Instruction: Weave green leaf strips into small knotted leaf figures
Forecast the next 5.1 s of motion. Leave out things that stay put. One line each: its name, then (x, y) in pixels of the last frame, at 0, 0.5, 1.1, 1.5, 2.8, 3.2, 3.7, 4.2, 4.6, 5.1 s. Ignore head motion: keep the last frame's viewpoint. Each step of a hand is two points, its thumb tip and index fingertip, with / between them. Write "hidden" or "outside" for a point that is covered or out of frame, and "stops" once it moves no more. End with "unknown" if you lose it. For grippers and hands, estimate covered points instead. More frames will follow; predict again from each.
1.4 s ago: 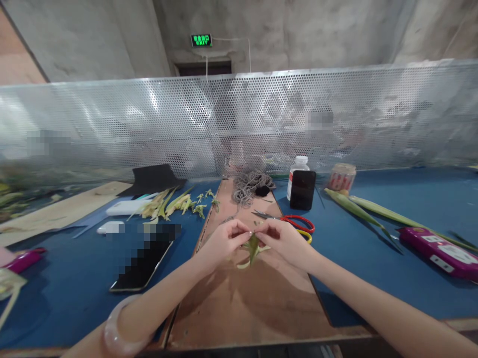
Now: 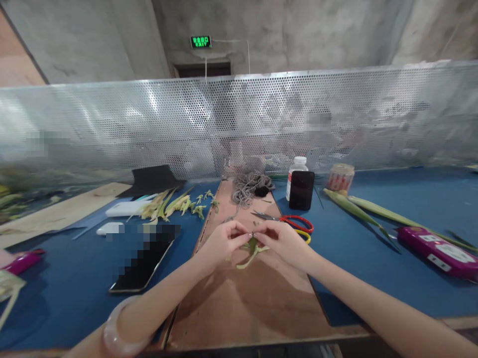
knotted green leaf strip figure: (252, 242) (253, 242) (254, 242) (256, 242) (255, 226) stops
left hand: (253, 235)/(251, 237) (253, 234)/(251, 238) (253, 238)/(251, 236) (254, 239)/(250, 234) (259, 234)/(259, 228) (256, 228)/(256, 229) (252, 229)/(254, 234) (257, 240)/(260, 234) stops
right hand: (256, 234)/(252, 237) (256, 237)/(252, 237) (258, 241)/(252, 238) (259, 241)/(250, 239) (263, 225)/(261, 223) (262, 226)/(261, 223) (269, 221)/(267, 216) (262, 232)/(260, 229) (259, 234)/(258, 230) (260, 234)/(258, 234)

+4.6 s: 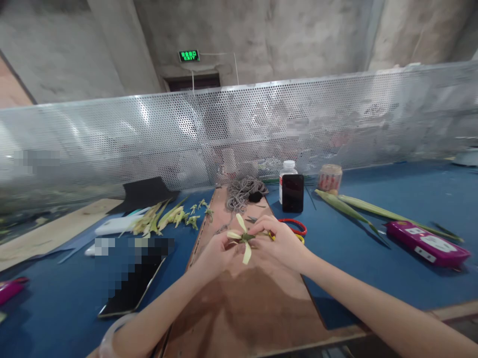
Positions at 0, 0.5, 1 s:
left hand: (248, 246)/(250, 243) (249, 240)/(251, 242) (247, 234)/(248, 238)
right hand: (250, 240)/(249, 236) (252, 240)/(250, 240) (248, 237)/(241, 243)

